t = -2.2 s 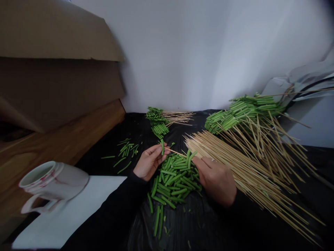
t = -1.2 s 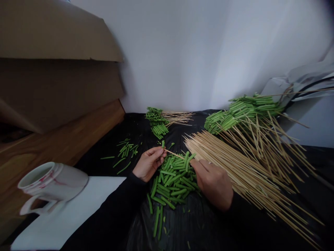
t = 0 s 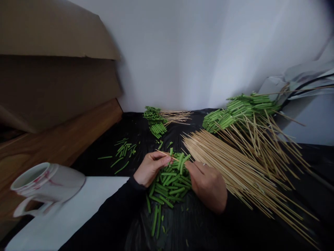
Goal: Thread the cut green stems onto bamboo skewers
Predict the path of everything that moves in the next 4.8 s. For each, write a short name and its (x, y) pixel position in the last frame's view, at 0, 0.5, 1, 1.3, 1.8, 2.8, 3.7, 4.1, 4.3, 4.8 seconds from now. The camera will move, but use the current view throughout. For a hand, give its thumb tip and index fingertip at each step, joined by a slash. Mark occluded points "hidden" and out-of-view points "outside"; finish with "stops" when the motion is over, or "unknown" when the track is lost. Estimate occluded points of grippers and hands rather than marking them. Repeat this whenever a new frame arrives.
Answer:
bamboo skewer with threaded green stems: (181, 161) (182, 157) (189, 150) (188, 152) (187, 152) (184, 155) (185, 157) (184, 157) (185, 157) (184, 159)
cut green stem: (171, 155) (179, 156) (187, 150) (186, 151) (185, 152) (183, 154) (183, 156) stops
left hand: (174, 158)/(173, 159) (174, 158)/(174, 156) (178, 168)/(178, 166) (179, 168)/(179, 164) (180, 168)/(181, 167) (160, 147)/(161, 144) (162, 149)/(162, 147) (163, 149)/(162, 148) (163, 150)/(163, 149) (165, 152)/(164, 151)
right hand: (192, 169)/(185, 165) (194, 165)/(187, 162) (200, 158)/(195, 157) (198, 159)/(192, 157) (197, 159)/(192, 157) (196, 163)/(190, 160) (196, 165)/(190, 163) stops

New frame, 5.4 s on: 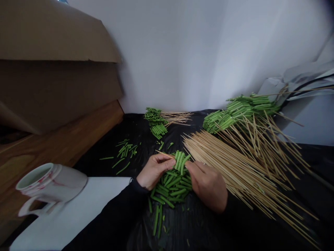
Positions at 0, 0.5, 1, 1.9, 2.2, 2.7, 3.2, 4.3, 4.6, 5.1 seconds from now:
bamboo skewer with threaded green stems: (181, 161) (194, 148) (192, 149) (186, 157) (186, 157) (186, 157) (185, 158) (182, 161) (181, 161) (192, 149)
cut green stem: (178, 160) (191, 147) (189, 149) hidden hidden hidden hidden hidden hidden hidden
cut green stem: (176, 158) (189, 146) (187, 147) (182, 154) (181, 155) (182, 156) (180, 156) (178, 159) (177, 159) hidden
cut green stem: hidden hidden hidden (160, 145) (162, 146) (162, 147) (163, 148) (173, 155) (175, 158) (185, 146)
left hand: (177, 162)/(176, 161) (176, 162)/(176, 162) (182, 167)/(186, 163) (162, 149)/(163, 143) (163, 149)/(164, 144) (164, 150)/(164, 146) (164, 150)/(163, 148) (172, 156)/(171, 157) (175, 159)/(173, 160) (187, 181)/(184, 178)
right hand: (192, 168)/(185, 167) (203, 155)/(199, 154) (202, 157)/(196, 157) (196, 163)/(191, 163) (196, 163)/(192, 164) (196, 164)/(192, 165) (196, 165)/(191, 166) (193, 168)/(188, 168) (191, 168)/(187, 168) (203, 156)/(197, 156)

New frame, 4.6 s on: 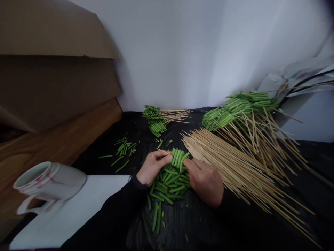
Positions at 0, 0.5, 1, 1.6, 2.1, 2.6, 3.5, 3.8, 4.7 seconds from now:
bamboo skewer with threaded green stems: (180, 158) (190, 147) (188, 148) (186, 151) (184, 154) (184, 154) stops
cut green stem: (173, 155) (184, 143) (182, 145) (180, 148) (177, 152) stops
left hand: (174, 156)/(171, 157) (185, 178)/(183, 176) (185, 177)/(184, 175) (163, 147)/(164, 144) stops
right hand: (190, 165)/(185, 165) (201, 153)/(196, 153) (199, 155)/(194, 155) (197, 158)/(192, 158) (195, 161)/(192, 164) (195, 161)/(191, 163) (194, 161)/(191, 163) stops

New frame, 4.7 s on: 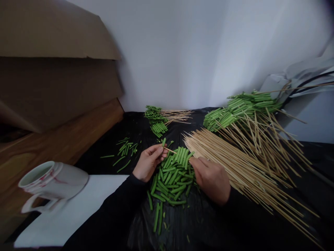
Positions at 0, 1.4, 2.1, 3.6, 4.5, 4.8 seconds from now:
cut green stem: (163, 145) (174, 153) (174, 155) (180, 151) (179, 154) hidden
left hand: (165, 149)/(166, 146) (174, 155)/(174, 157) (167, 149)/(165, 149) (163, 148)/(165, 145) (164, 149)/(165, 146) (166, 150)/(167, 148)

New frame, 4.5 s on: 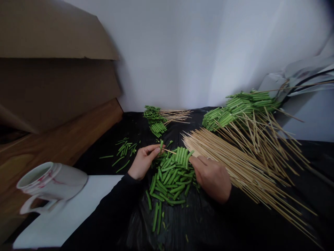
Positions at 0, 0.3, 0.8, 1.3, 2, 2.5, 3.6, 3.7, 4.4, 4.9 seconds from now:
cut green stem: (161, 146) (162, 148) (162, 146) (164, 148) (164, 149) (168, 152) (177, 148) (177, 148) (178, 148) hidden
cut green stem: hidden hidden hidden hidden hidden hidden hidden hidden (165, 153) (159, 147)
left hand: (163, 149)/(164, 146) (165, 150)/(166, 148) (162, 148)/(162, 148) (165, 150)/(164, 149) (165, 151)/(165, 150) (170, 154)/(170, 154) (170, 176)/(166, 173) (169, 173)/(167, 171) (167, 156)/(164, 155) (159, 147)/(159, 145)
right hand: (195, 162)/(193, 166) (196, 164)/(192, 167) (194, 163)/(191, 165) (194, 164)/(191, 168) (193, 164)/(189, 168) (192, 165)/(187, 168) (197, 159)/(193, 160) (197, 159)/(193, 160) (197, 159)/(192, 158) (194, 161)/(191, 163)

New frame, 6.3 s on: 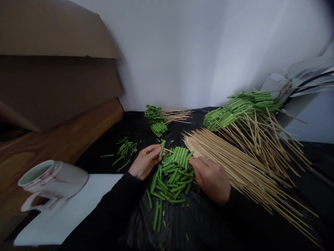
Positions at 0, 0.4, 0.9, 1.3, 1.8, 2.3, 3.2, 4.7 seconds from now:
bamboo skewer with threaded green stems: (184, 157) (183, 157) (183, 158) (183, 159) (184, 153) (188, 149) (188, 149) (185, 152)
cut green stem: (162, 148) (162, 148) (164, 150) (165, 150) (173, 149) (178, 145) (178, 145) (175, 148)
left hand: (163, 149)/(163, 147) (164, 150)/(163, 149) (166, 152)/(166, 152) (168, 154)/(168, 154) (173, 158)/(171, 154) (184, 176)/(188, 171) (186, 180)/(186, 177) (162, 149)/(166, 145)
right hand: (194, 163)/(191, 167) (194, 163)/(191, 167) (194, 165)/(190, 168) (193, 165)/(189, 168) (196, 160)/(192, 161) (200, 157)/(195, 157) (199, 157)/(195, 157) (197, 160)/(192, 160)

